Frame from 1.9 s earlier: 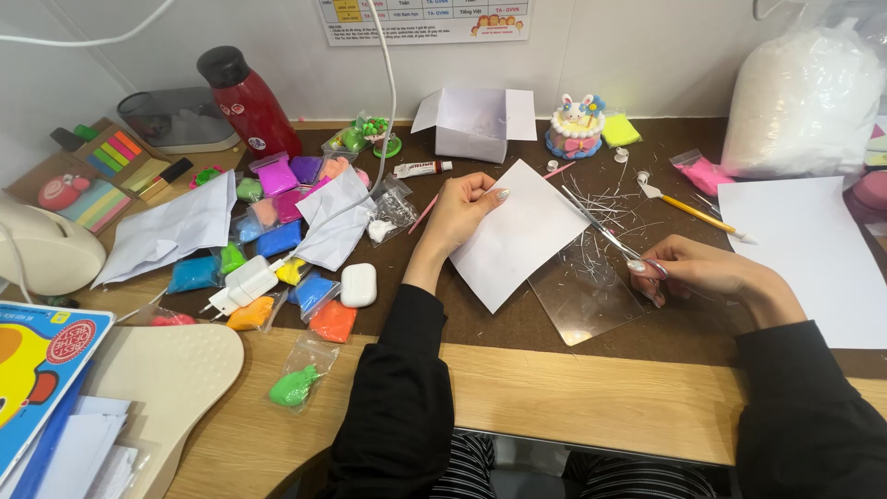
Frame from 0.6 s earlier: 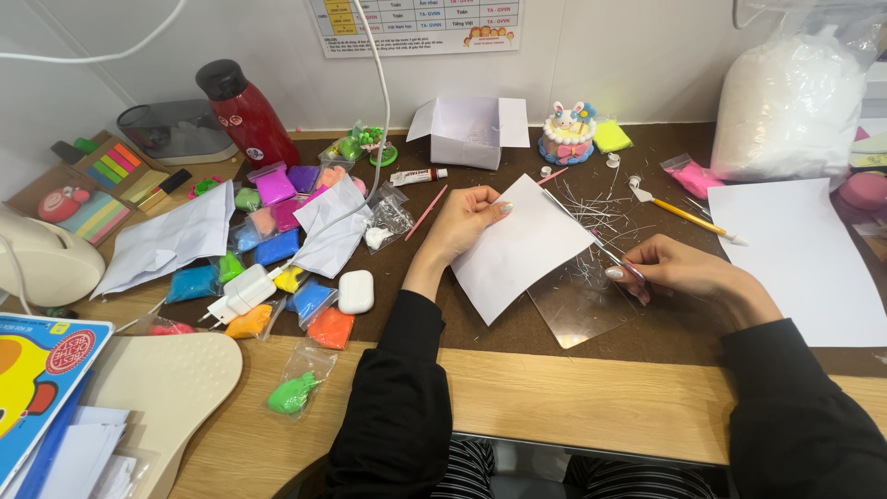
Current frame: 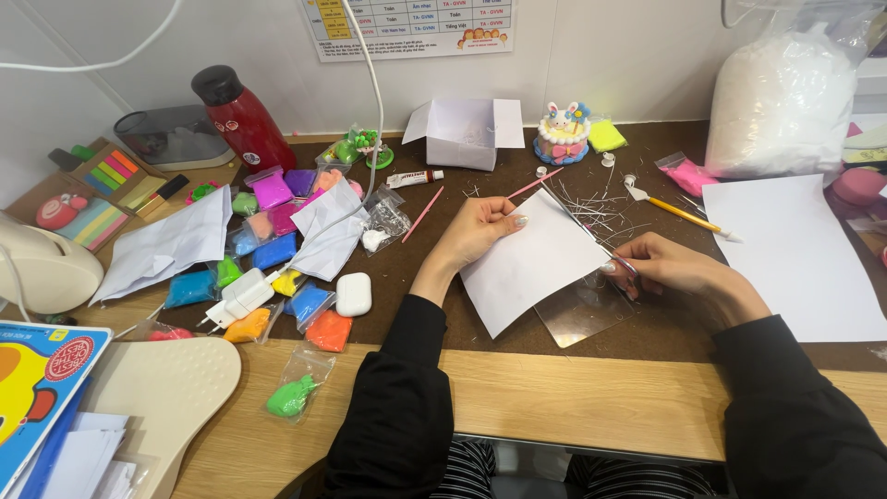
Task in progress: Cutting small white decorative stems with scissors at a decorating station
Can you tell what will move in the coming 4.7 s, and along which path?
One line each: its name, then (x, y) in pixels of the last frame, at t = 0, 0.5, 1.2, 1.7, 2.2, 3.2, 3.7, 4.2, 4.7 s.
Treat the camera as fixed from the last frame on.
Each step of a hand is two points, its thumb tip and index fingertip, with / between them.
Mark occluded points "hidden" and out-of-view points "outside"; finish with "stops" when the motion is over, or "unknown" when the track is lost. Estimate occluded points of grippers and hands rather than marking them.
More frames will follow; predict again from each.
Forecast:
small white paper sheet: (532, 259) (537, 266) (501, 234) (501, 238) (500, 239) (515, 244) (526, 252) (533, 259) (533, 258)
left hand: (524, 222)/(520, 223) (532, 229)/(529, 230) (488, 194)/(477, 206) (491, 198)/(486, 207) (489, 197)/(484, 207) (504, 201)/(500, 210) (518, 209)/(510, 219) (528, 217)/(518, 227) (528, 217)/(518, 226)
right hand: (600, 269)/(626, 291) (602, 266)/(623, 290) (618, 264)/(643, 292) (615, 267)/(643, 293) (615, 268)/(643, 290) (608, 274)/(640, 296) (603, 270)/(636, 295) stops

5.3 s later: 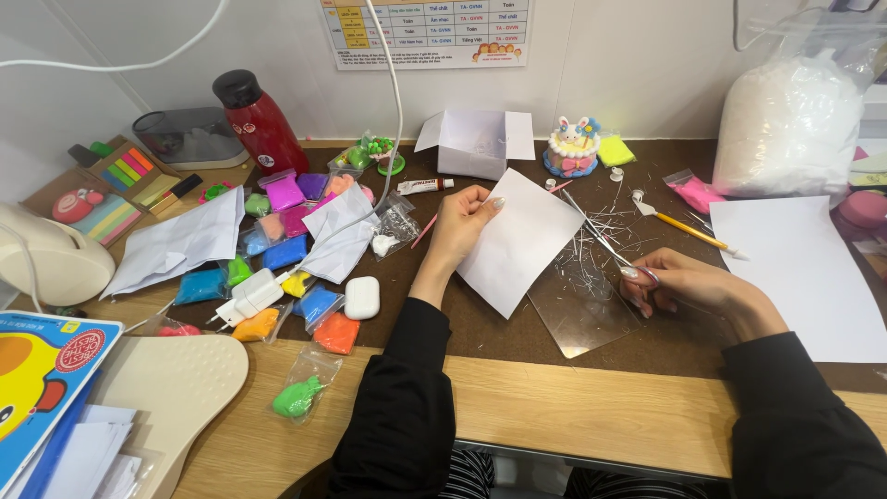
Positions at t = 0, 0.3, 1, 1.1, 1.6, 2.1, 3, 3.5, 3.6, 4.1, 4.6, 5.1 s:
left hand: (504, 201)/(494, 214) (502, 206)/(496, 216) (503, 204)/(493, 216) (500, 210)/(503, 213) (502, 207)/(504, 210) (496, 201)/(496, 204) (504, 207)/(504, 209) (504, 209)/(504, 210) (505, 210)/(505, 212) (502, 209)/(502, 211) (503, 208)/(504, 212) (518, 215)/(516, 219)

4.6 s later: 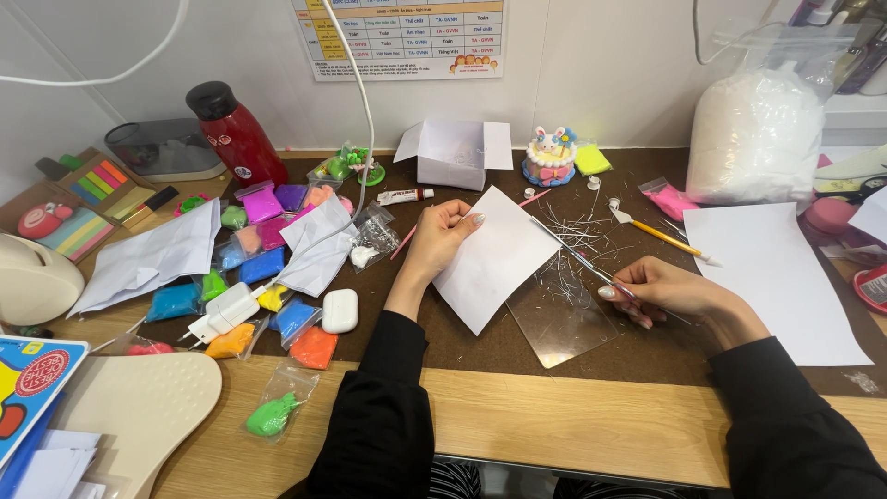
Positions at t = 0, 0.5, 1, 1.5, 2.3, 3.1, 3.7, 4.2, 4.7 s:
small white paper sheet: (493, 258) (505, 266) (514, 273) (524, 280) (528, 283) (497, 252) stops
left hand: (481, 220)/(482, 223) (496, 226)/(494, 231) (506, 232)/(504, 235) (517, 240)/(514, 241) (523, 245)/(522, 246) (483, 216)/(485, 220) stops
right hand: (599, 296)/(629, 311) (598, 293)/(627, 309) (597, 294)/(623, 309) (591, 291)/(618, 307) (593, 279)/(612, 305) (599, 284)/(624, 306) stops

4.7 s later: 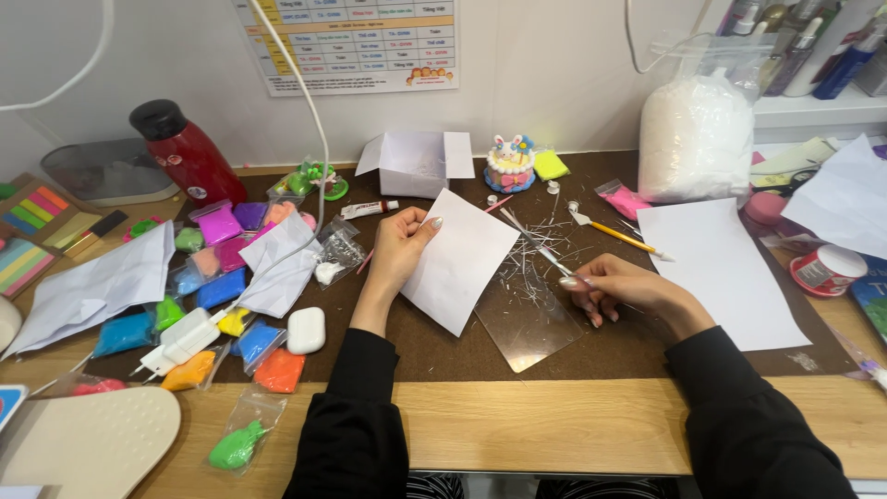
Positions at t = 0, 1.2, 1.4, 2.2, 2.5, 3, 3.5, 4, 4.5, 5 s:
small white paper sheet: (457, 259) (460, 266) (459, 265) (460, 266) (474, 274) (478, 279) (485, 282) (492, 289) (494, 290) (460, 263)
left hand: (443, 222)/(444, 226) (446, 227)/(446, 230) (446, 228)/(446, 232) (446, 229)/(447, 231) (460, 234)/(460, 238) (466, 239)/(464, 242) (473, 242)/(472, 244) (483, 250)/(482, 252) (484, 251)/(483, 252) (444, 222)/(435, 235)

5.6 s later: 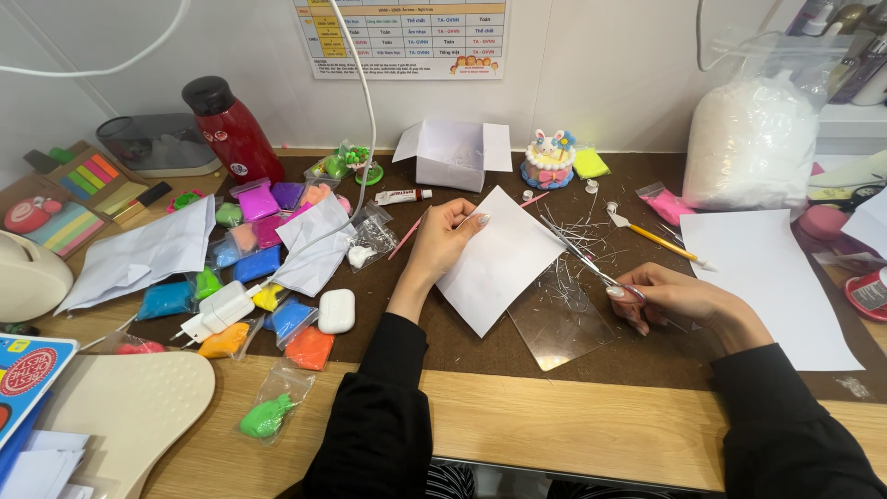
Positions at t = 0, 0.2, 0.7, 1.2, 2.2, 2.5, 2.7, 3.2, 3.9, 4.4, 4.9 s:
small white paper sheet: (496, 259) (498, 259) (495, 261) (497, 261) (502, 263) (502, 264) (503, 263) (512, 270) (530, 279) (497, 255) (498, 258)
left hand: (487, 217)/(479, 228) (489, 217)/(481, 228) (486, 220)/(487, 224) (487, 220)/(487, 225) (492, 222)/(492, 226) (494, 222)/(493, 227) (494, 223)/(493, 228) (504, 229)/(503, 234) (520, 241)/(518, 245) (481, 217)/(481, 221) (484, 220)/(485, 225)
right hand: (610, 294)/(636, 313) (609, 294)/(638, 311) (605, 300)/(635, 318) (604, 301)/(633, 317) (602, 297)/(632, 319) (602, 303)/(631, 320) (600, 302)/(630, 319) (596, 302)/(623, 319) (590, 293)/(614, 311) (610, 290)/(633, 316) (605, 295)/(632, 318)

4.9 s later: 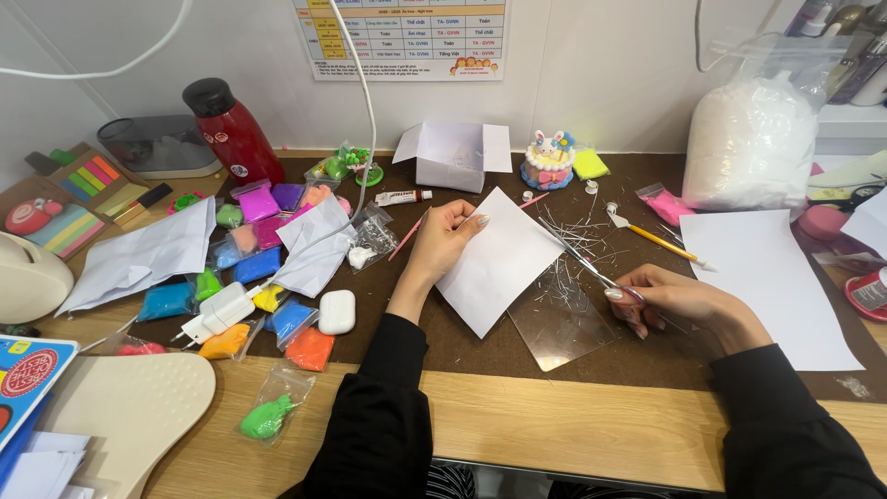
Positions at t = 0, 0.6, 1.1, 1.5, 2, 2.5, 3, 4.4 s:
small white paper sheet: (498, 259) (500, 263) (509, 269) (518, 277) (529, 283) (531, 289) (525, 282) (496, 263)
left hand: (484, 221)/(485, 226) (491, 223)/(492, 227) (497, 225)/(497, 230) (511, 237)/(509, 239) (522, 243)/(520, 246) (527, 246)/(524, 249) (519, 240)/(518, 243) (487, 222)/(488, 226)
right hand: (605, 296)/(632, 319) (601, 302)/(629, 319) (595, 303)/(623, 318) (594, 301)/(620, 317) (590, 296)/(616, 314) (591, 292)/(613, 311) (595, 286)/(614, 309) (599, 303)/(630, 321)

